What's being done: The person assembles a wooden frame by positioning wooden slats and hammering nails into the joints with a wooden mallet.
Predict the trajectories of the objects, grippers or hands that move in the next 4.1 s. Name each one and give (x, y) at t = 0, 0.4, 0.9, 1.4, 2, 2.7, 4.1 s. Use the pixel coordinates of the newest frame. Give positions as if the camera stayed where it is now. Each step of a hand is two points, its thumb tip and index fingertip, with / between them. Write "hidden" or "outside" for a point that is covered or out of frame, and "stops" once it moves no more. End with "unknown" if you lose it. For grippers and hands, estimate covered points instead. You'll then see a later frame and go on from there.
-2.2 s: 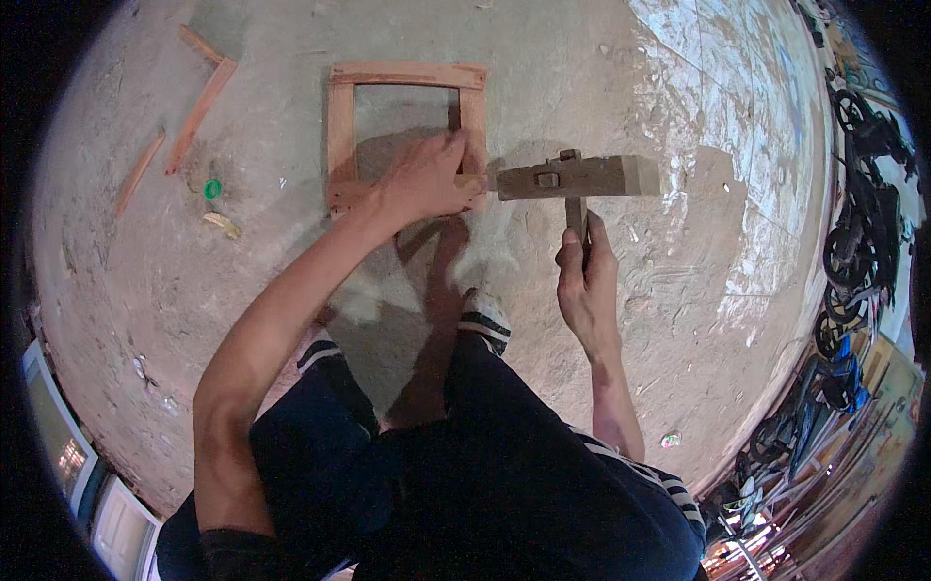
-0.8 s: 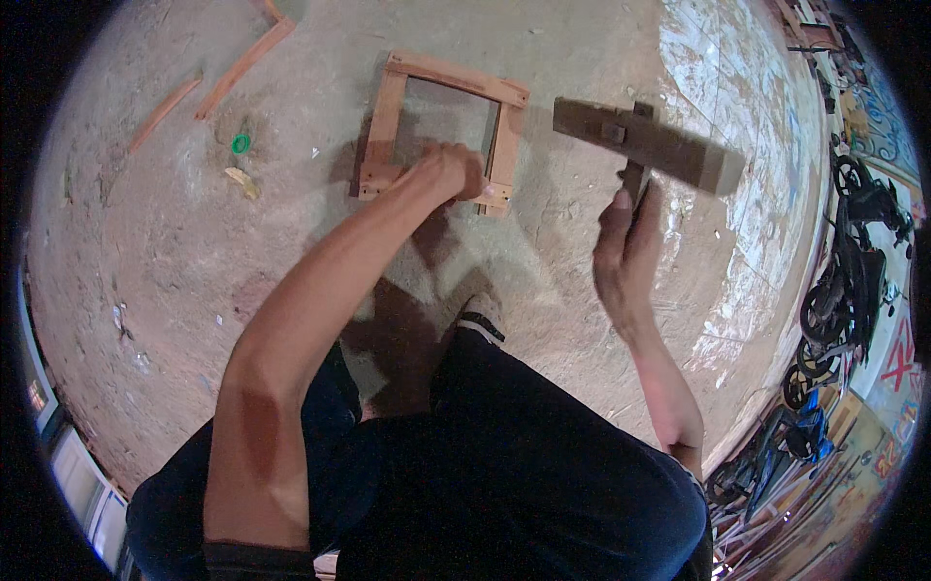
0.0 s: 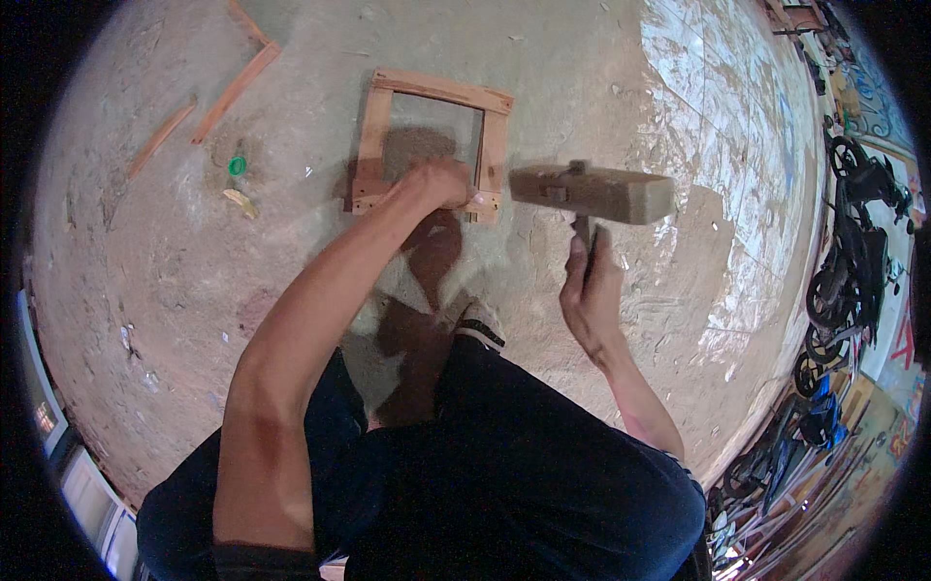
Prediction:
wooden mallet: (589, 193) (553, 228) (559, 231) (565, 231) (576, 259) (557, 226) (535, 225)
left hand: (471, 202)/(450, 188) (468, 197)/(444, 188) (473, 203)/(442, 193) (472, 198)/(437, 201) (473, 199)/(439, 195) (458, 196)/(435, 194) (448, 192)/(429, 191)
right hand: (576, 242)/(578, 232) (537, 262)/(547, 247) (531, 270)/(539, 256) (534, 275)/(545, 257) (518, 289)/(527, 278) (532, 274)/(538, 260) (508, 275)/(511, 261)

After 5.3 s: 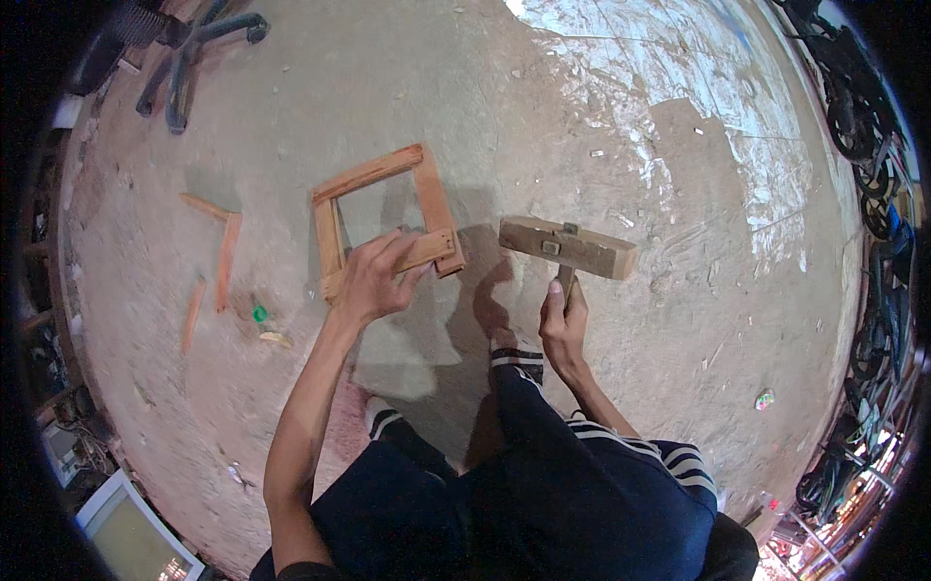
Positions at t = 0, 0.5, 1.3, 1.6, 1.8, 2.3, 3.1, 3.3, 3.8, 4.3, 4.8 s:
wooden slat frame: (386, 222) (317, 173) (399, 224) (405, 229) (407, 231) (389, 219) stops
wooden mallet: (567, 248) (567, 249) (574, 251) (575, 259) (547, 266) (578, 223) (585, 262) (548, 233) (540, 239) (543, 247) (528, 261)
left hand: (419, 265)/(414, 233) (290, 210)/(293, 201) (442, 285)/(432, 255) (460, 288)/(453, 259) (464, 290)/(459, 260) (447, 269)/(444, 242) (448, 272)/(439, 246) stops
right hand: (555, 282)/(549, 294) (555, 282)/(547, 290) (560, 285)/(553, 293) (560, 296)/(556, 298) (542, 311)/(546, 291) (563, 272)/(560, 270) (530, 302)/(535, 296) (541, 285)/(544, 282) (537, 287)/(541, 283) (528, 302)/(525, 292) (518, 306)/(518, 297)

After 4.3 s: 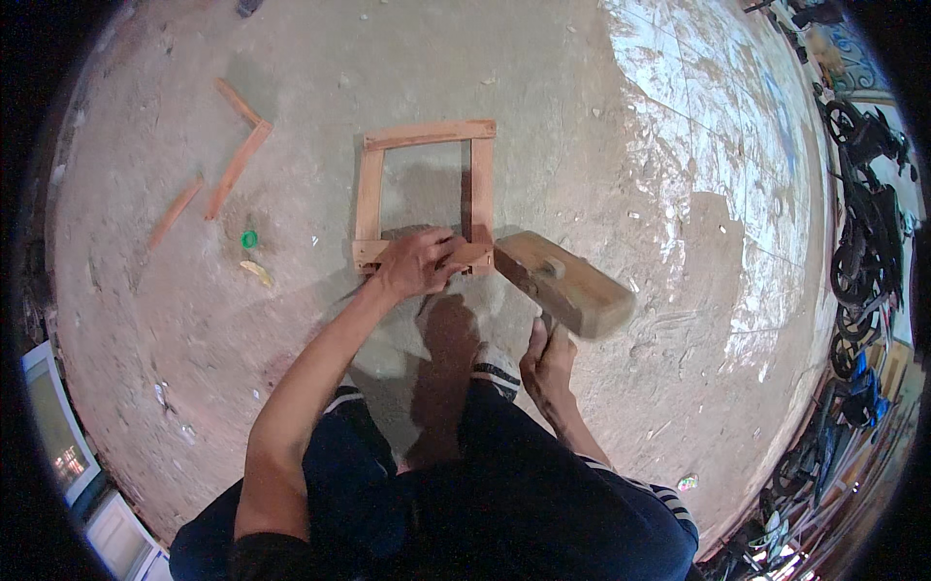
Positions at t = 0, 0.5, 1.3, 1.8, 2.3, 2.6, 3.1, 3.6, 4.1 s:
wooden mallet: (563, 283) (546, 291) (542, 294) (524, 300) (566, 286) (565, 291) (573, 297) stops
left hand: (458, 268)/(462, 243) (459, 268)/(459, 245) (457, 270)/(462, 247) (457, 268)/(458, 245) (452, 225)/(453, 200) (445, 147)/(458, 122) (436, 139)/(440, 131) (453, 154)/(458, 132) (461, 157)/(472, 137)
right hand: (530, 329)/(530, 318) (521, 330)/(524, 321) (511, 339)/(509, 325) (505, 330)/(515, 302) (549, 321)/(539, 325) stops

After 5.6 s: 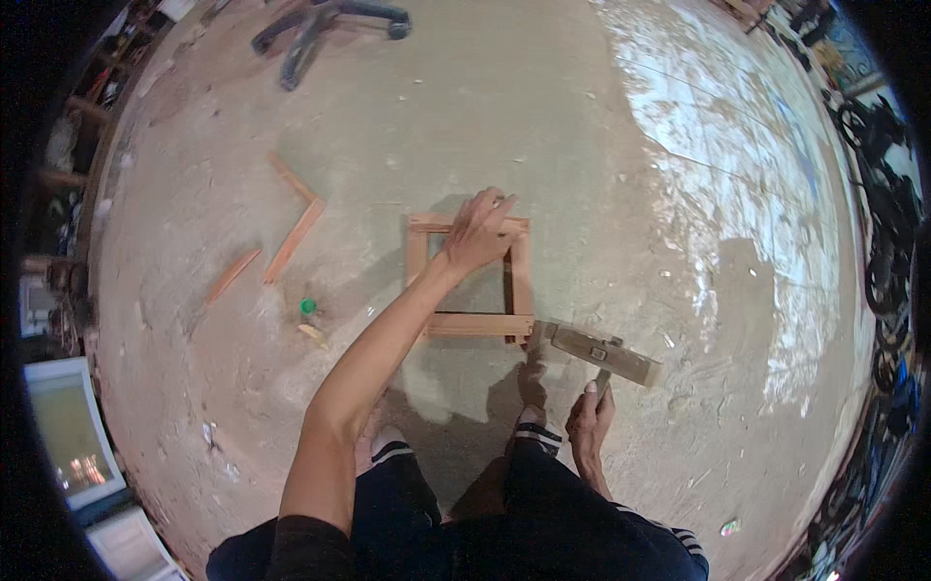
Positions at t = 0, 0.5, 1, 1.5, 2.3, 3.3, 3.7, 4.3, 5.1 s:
wooden mallet: (602, 354) (600, 353) (588, 342) (591, 351) (590, 355) (581, 244) (580, 228) (578, 234) (629, 284)
small metal nail: hidden hidden hidden hidden hidden (349, 337) (343, 341) (346, 347) (321, 331)
left hand: (508, 232)/(509, 209) (255, 338)/(254, 334) (313, 345)/(315, 342) (324, 310)/(320, 299) (302, 307)/(295, 301) (344, 344)/(350, 336) (340, 350)/(344, 343) (346, 353)/(347, 346) (317, 330)/(317, 325)
right hand: (593, 382)/(588, 393) (589, 382)/(587, 392) (581, 371)/(579, 383) (583, 379)/(581, 395) (576, 385)/(571, 394) (574, 280)/(576, 284) (575, 264)/(577, 272) (574, 265)/(573, 280) (620, 307)/(608, 324)

